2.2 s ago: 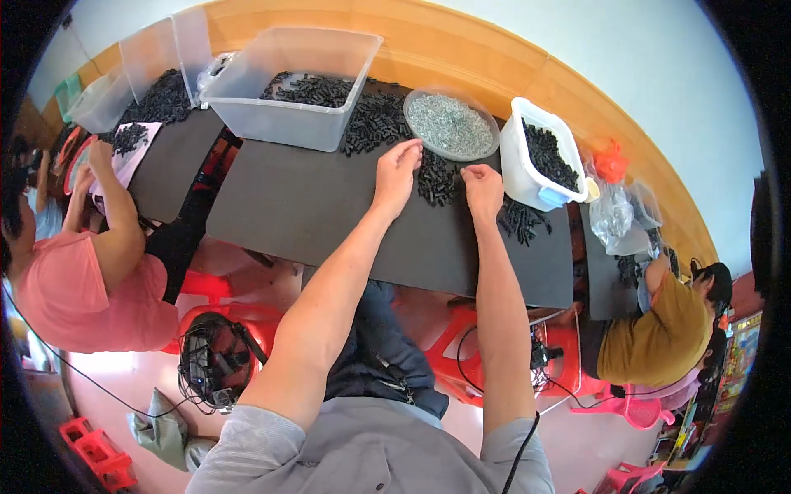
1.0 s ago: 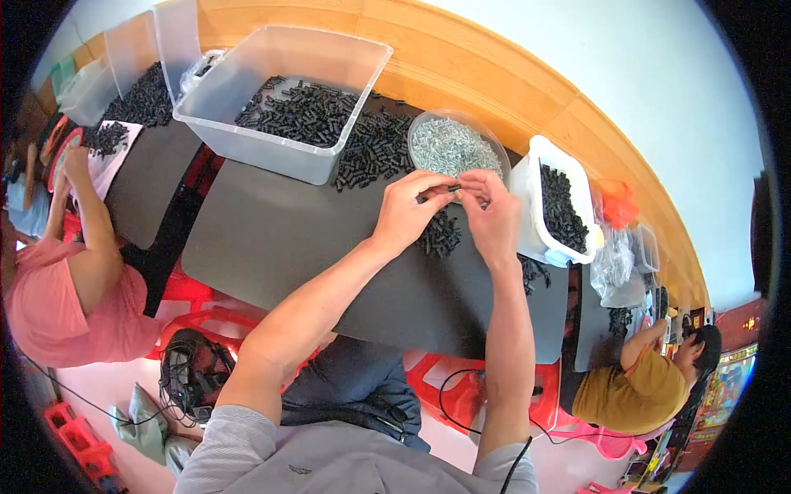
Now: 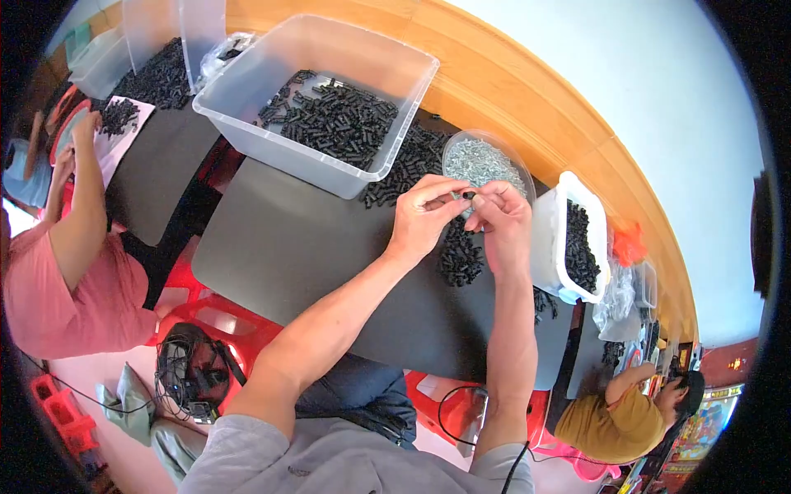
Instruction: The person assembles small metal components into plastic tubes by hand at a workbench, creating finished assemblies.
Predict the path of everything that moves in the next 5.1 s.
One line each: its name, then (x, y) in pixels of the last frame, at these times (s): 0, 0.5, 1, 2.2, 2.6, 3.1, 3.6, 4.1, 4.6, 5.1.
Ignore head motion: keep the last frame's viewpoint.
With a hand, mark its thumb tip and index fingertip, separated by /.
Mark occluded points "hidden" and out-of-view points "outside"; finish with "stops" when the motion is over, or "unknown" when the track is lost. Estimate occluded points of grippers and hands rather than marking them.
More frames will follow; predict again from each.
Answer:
small black plastic tube: (468, 195) (442, 175) (450, 182) (469, 202) (462, 196) stops
left hand: (467, 203)/(468, 184) (445, 183)/(450, 172) (455, 185)/(454, 176) (466, 208)/(467, 198) stops
right hand: (478, 197)/(481, 192) (513, 189)/(511, 184) (481, 213)/(478, 208) (501, 198)/(502, 187) (492, 209)/(493, 202) (506, 197)/(498, 191) (497, 203)/(498, 190) (498, 202)/(501, 185) (503, 195)/(500, 188) (499, 213)/(497, 207)

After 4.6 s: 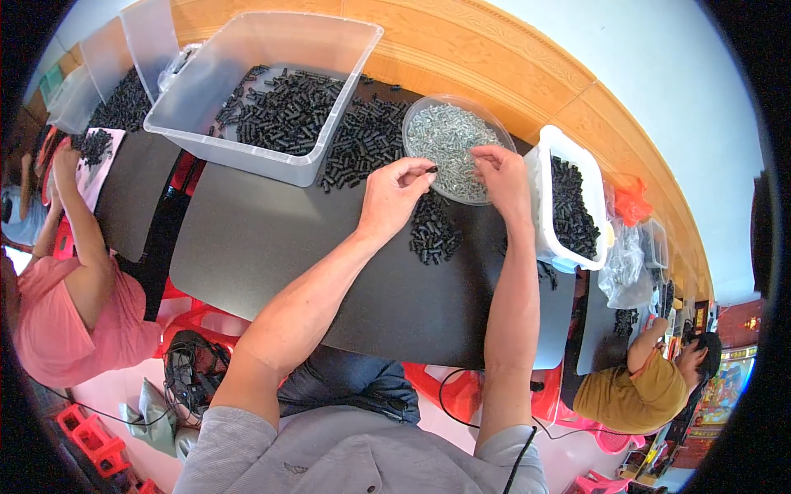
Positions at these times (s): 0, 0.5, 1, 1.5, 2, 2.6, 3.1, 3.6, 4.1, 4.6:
small black plastic tube: (431, 169) (429, 168) (430, 169) (437, 174) (439, 173) (432, 165) (434, 166) (435, 168) (446, 177) (445, 176)
small metal spring: hidden hidden (470, 174) (448, 170) (444, 170) hidden hidden hidden hidden hidden
small black plastic tube: hidden hidden hidden hidden hidden hidden hidden (453, 254) (475, 195) (454, 170)
right hand: (478, 160)/(474, 153) (476, 180)/(473, 174) (475, 175)/(475, 171) (454, 170)/(451, 165) (450, 171)/(446, 165) (480, 226)/(477, 217) (470, 253)/(466, 244) (462, 257)/(457, 249) (474, 203)/(473, 188) (459, 173)/(455, 164)

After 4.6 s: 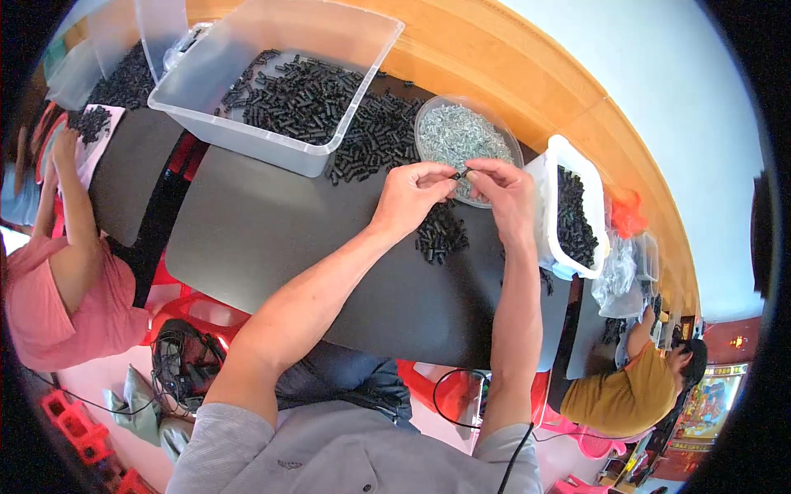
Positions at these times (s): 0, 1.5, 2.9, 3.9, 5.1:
left hand: (451, 184)/(453, 174) (461, 200)/(466, 164) (464, 199)/(465, 184) (434, 161)/(440, 147) (463, 197)/(466, 179)
right hand: (471, 175)/(467, 166) (468, 184)/(469, 174) (463, 184)/(457, 194) (458, 141)/(455, 132) (466, 179)/(466, 176)

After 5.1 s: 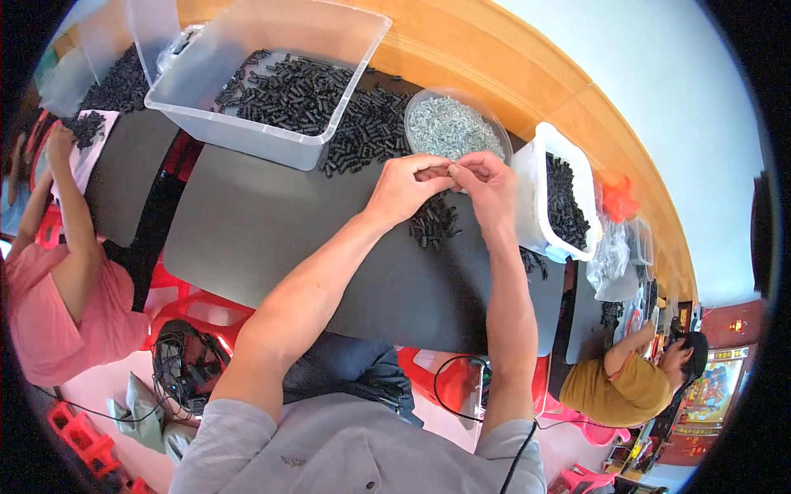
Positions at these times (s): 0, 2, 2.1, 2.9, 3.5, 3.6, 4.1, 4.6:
small black plastic tube: (450, 172) (435, 156) (434, 156) (435, 158) (438, 161) (439, 162) (445, 170) (443, 167)
small metal spring: hidden hidden hidden (461, 172) (456, 165) (456, 164) (451, 164) (446, 162)
left hand: (452, 184)/(455, 165) (432, 165)/(434, 154) (432, 165)/(434, 154) (434, 166)/(436, 155) (435, 169)/(438, 158) (435, 169)/(439, 159) (440, 176)/(442, 159) (440, 176)/(441, 153)
right hand: (455, 165)/(455, 163) (472, 172)/(469, 165) (471, 173)/(468, 166) (467, 170)/(467, 163) (468, 161)/(464, 156) (466, 161)/(463, 156) (455, 164)/(452, 156) (452, 167)/(449, 158)

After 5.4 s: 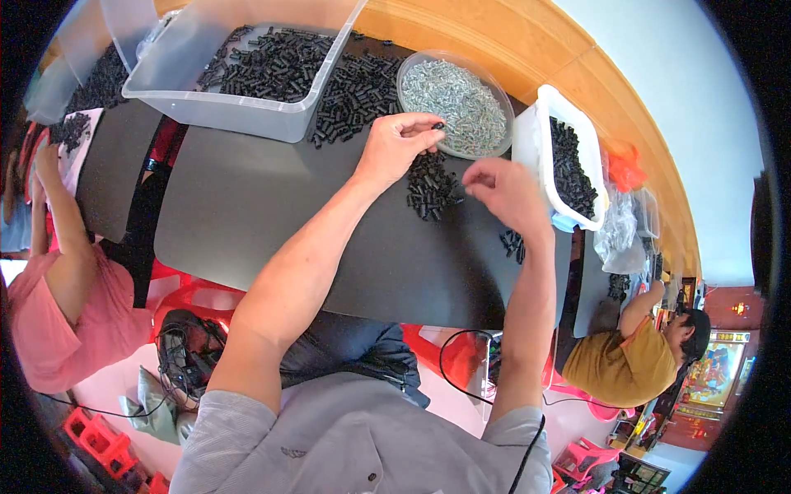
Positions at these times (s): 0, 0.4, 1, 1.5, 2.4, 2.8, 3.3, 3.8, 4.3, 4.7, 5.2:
small black plastic tube: (439, 126) (443, 128) (445, 135) (445, 137) (442, 130) (447, 143) (445, 143) (438, 141) (435, 140) (438, 137) (437, 134)
small black plastic tube: hidden (471, 197) (452, 130) (449, 132) (443, 125) (448, 137) (446, 138) (440, 137) stops
left hand: (442, 135)/(443, 125) (441, 135)/(445, 126) (443, 139)/(446, 133) (443, 140)/(447, 137) (441, 133)/(443, 123) (450, 159)/(454, 121) (452, 157)/(452, 127) (451, 151)/(453, 118) (449, 149)/(449, 116) (442, 146)/(443, 125) (442, 140)/(446, 115)
right hand: (475, 190)/(472, 178) (476, 199)/(474, 188) (461, 129)/(456, 121) (457, 130)/(453, 123) (450, 126)/(446, 117) (453, 133)/(463, 120) (455, 134)/(457, 127) (448, 131)/(440, 135) (443, 129)/(436, 132) (447, 134)/(435, 145) (444, 130)/(432, 140)

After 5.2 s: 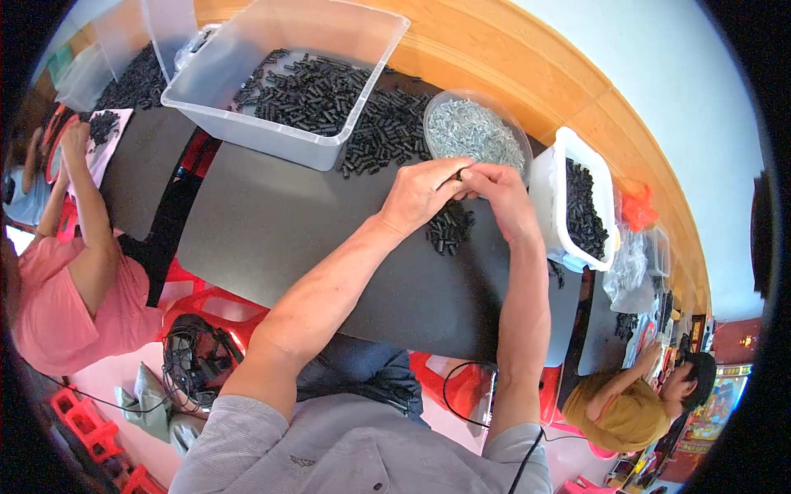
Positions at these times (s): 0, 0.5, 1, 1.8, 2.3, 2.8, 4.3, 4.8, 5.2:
small black plastic tube: hidden hidden hidden (476, 186) (449, 155) (449, 153) (451, 157) (460, 167) (463, 172)
small metal spring: hidden hidden hidden hidden hidden hidden (480, 181) (480, 165) (471, 171)
left hand: (463, 181)/(468, 158) (440, 165)/(451, 146) (453, 161)/(458, 151) (469, 189)/(478, 176) (452, 160)/(460, 157) (451, 160)/(453, 150) (452, 165)/(455, 157) (458, 175)/(460, 162) (461, 181)/(460, 169)
right hand: (465, 172)/(453, 181) (432, 117)/(431, 110) (487, 216)/(480, 204) (483, 183)/(476, 182) (512, 163)/(511, 160) (497, 173)/(493, 165) (486, 181)/(484, 175) (485, 168)/(484, 164) (482, 173)/(480, 164)

